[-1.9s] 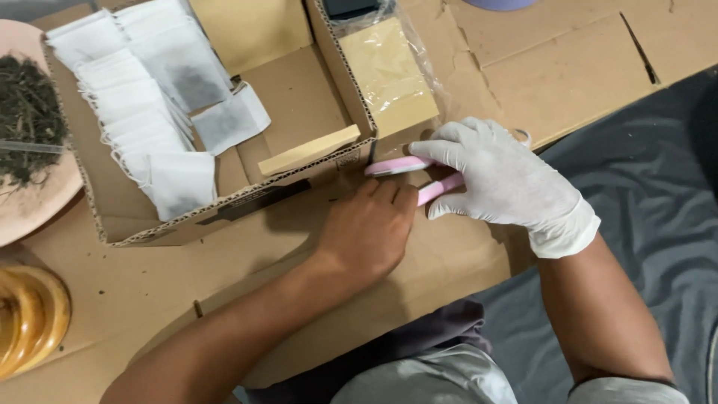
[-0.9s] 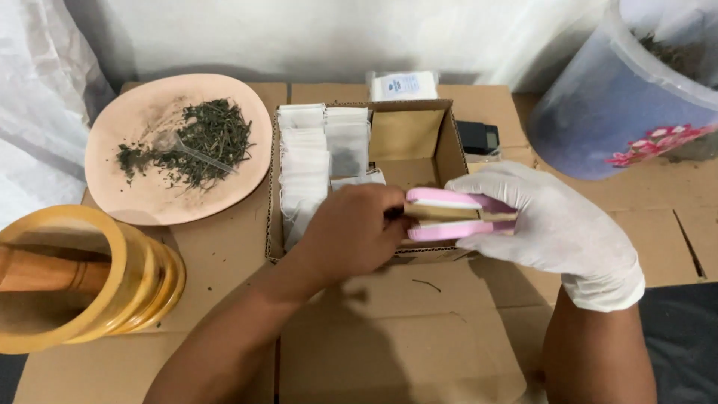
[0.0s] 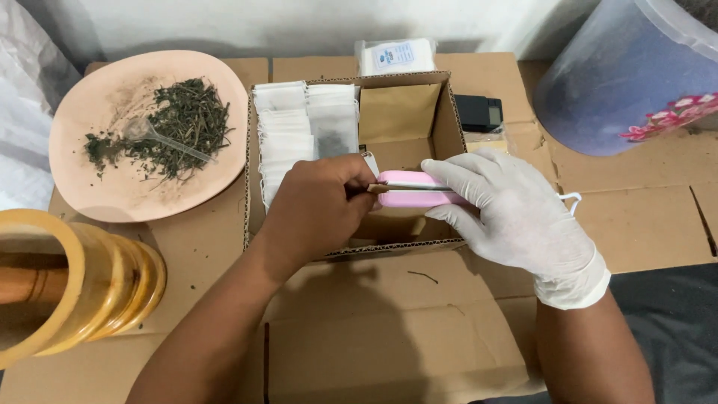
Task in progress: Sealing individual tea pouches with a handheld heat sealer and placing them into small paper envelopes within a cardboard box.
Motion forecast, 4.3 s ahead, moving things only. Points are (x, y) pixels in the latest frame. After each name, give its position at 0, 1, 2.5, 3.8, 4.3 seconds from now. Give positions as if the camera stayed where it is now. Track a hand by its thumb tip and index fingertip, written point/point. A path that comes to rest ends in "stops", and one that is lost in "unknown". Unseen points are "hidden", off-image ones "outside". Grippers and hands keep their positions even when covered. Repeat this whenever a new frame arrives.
left hand: (373, 199)/(372, 194) (376, 200)/(364, 202) (382, 218)/(365, 154) (407, 204)/(397, 174) (409, 206)/(398, 177)
right hand: (435, 206)/(428, 163) (431, 198)/(430, 156) (442, 193)/(435, 159) (435, 193)/(425, 165) (436, 191)/(427, 167)

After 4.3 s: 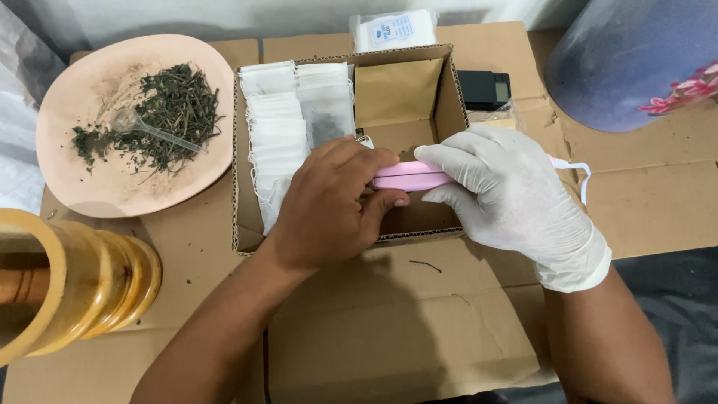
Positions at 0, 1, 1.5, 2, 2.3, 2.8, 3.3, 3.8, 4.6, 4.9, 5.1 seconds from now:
pink handheld heat sealer: (432, 176) (432, 175) (433, 175) (443, 167) (442, 166) (431, 175) (426, 179) stops
brown paper envelope: (408, 196) (410, 196) (410, 196) (386, 181) (390, 178) (400, 176) (396, 183) hidden hidden hidden hidden
left hand: (404, 193)/(392, 162) (405, 192)/(394, 159) (405, 193)/(395, 157) (361, 194)/(368, 134) (356, 191)/(365, 144) (367, 194)/(378, 123) (363, 187)/(391, 138) (400, 205)/(390, 176) (400, 201)/(388, 172) (394, 197)/(385, 167) (396, 202)/(396, 159)
right hand: (434, 177)/(423, 151) (441, 173)/(425, 151) (437, 174)/(424, 155) (448, 178)/(434, 147) (445, 185)/(430, 137) (442, 192)/(421, 141) (438, 185)/(414, 152) (426, 183)/(412, 155) (425, 181)/(413, 153) stops

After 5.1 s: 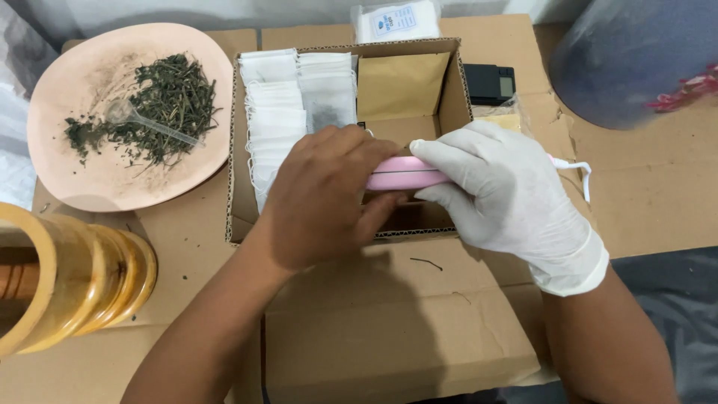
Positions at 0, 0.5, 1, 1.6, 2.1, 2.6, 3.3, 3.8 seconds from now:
pink handheld heat sealer: (424, 173) (425, 174) (425, 175) (427, 174) (434, 168) (447, 166) (435, 167) (428, 162)
brown paper envelope: hidden hidden hidden hidden (397, 171) (391, 178) (400, 187) (398, 186)
left hand: (398, 198)/(398, 154) (414, 199)/(404, 151) (416, 196)/(404, 159) (415, 197)/(408, 151) (367, 178)/(388, 128) (373, 179)/(382, 157) (408, 188)/(396, 150) (400, 176)/(390, 146)
right hand: (427, 176)/(418, 144) (426, 176)/(415, 145) (425, 176)/(412, 145) (437, 175)/(420, 143) (439, 187)/(425, 132) (461, 171)/(438, 142) (440, 169)/(426, 144) (428, 167)/(421, 137)

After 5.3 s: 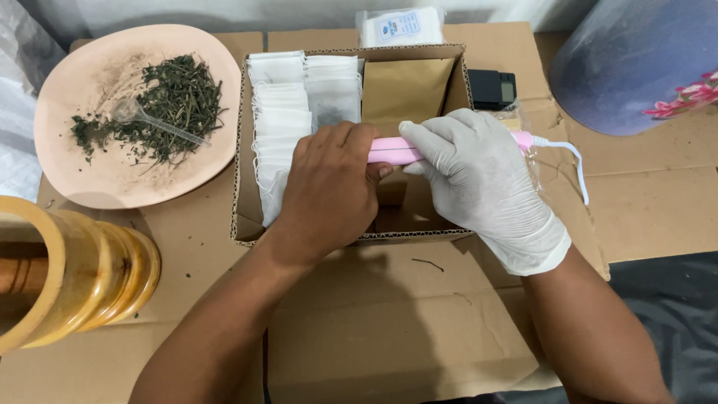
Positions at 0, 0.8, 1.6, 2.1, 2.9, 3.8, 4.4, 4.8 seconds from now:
pink handheld heat sealer: (415, 149) (415, 151) (415, 151) (424, 143) (442, 144) (466, 153) (497, 175) (502, 179)
brown paper envelope: (389, 182) (389, 184) (389, 184) (384, 170) (388, 178) (392, 161) (396, 168) (398, 169)
left hand: (375, 165)/(375, 146) (374, 163)/(378, 141) (376, 163)/(376, 140) (361, 156)/(363, 124) (383, 188)/(376, 175) (380, 172)/(374, 139) (382, 182)/(384, 153) (381, 184)/(384, 147)
right hand: (418, 148)/(405, 125) (418, 153)/(405, 129) (415, 156)/(405, 128) (410, 156)/(416, 110) (432, 161)/(433, 110) (459, 175)/(445, 107) (488, 191)/(450, 138) (486, 208)/(472, 167)

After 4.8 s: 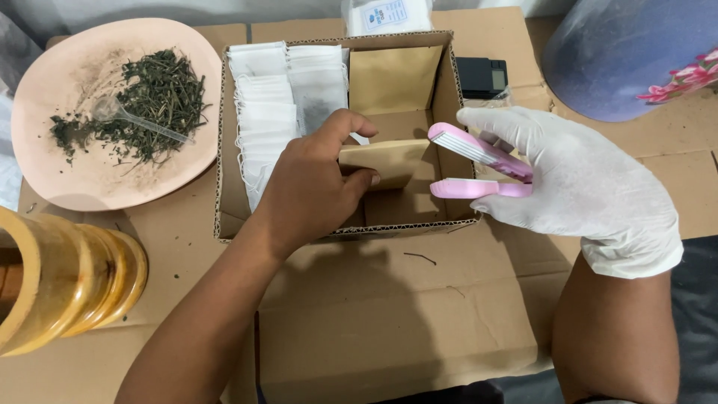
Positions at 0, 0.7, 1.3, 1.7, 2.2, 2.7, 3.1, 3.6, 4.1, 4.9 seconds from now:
pink handheld heat sealer: (489, 168) (509, 181) (515, 188) (522, 197) (508, 192) (513, 208) (532, 235) stops
brown paper envelope: (384, 162) (386, 164) (385, 167) (394, 165) (393, 167) (391, 168) (393, 166) (396, 172) (380, 159) (392, 159)
left hand: (367, 177)/(368, 139) (370, 181)/(372, 138) (373, 182)/(373, 139) (380, 179)/(382, 145) (376, 179)/(379, 143) (377, 182)/(382, 146) (378, 182)/(381, 147) (384, 187)/(389, 162) (395, 175)/(387, 140) (372, 151)/(376, 160)
right hand: (475, 199)/(458, 157) (481, 204)/(518, 176) (498, 222)/(466, 166) (495, 232)/(491, 199) (480, 222)/(496, 196) (471, 241)/(455, 165) (482, 204)/(476, 158) (437, 175)/(436, 143) (413, 148)/(401, 138) (409, 142)/(403, 136)

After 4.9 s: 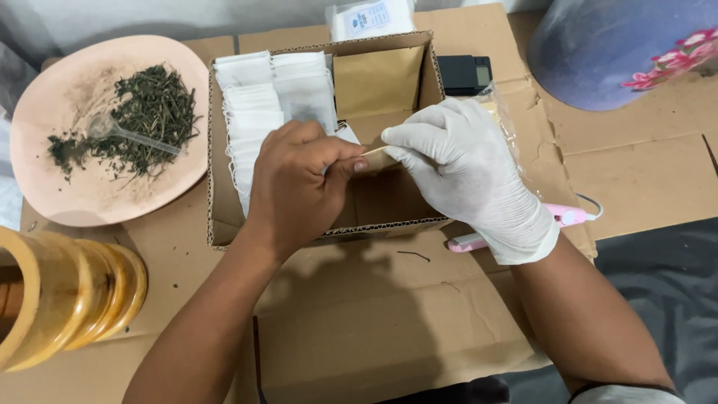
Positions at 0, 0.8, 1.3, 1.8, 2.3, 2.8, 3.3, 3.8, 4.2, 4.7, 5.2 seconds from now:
brown paper envelope: (378, 159) (368, 153) (372, 158) (370, 156) (369, 157) (369, 154) (373, 156) (367, 150) stops
left hand: (358, 153)/(362, 161) (380, 168)/(377, 133) (367, 152)/(362, 141) (368, 156)/(364, 146) (366, 163)/(362, 151) (366, 157)/(360, 145) (364, 159)/(362, 152) (363, 155)/(360, 138) (356, 151)/(356, 151) (347, 142)/(353, 137) (348, 137)/(354, 134)

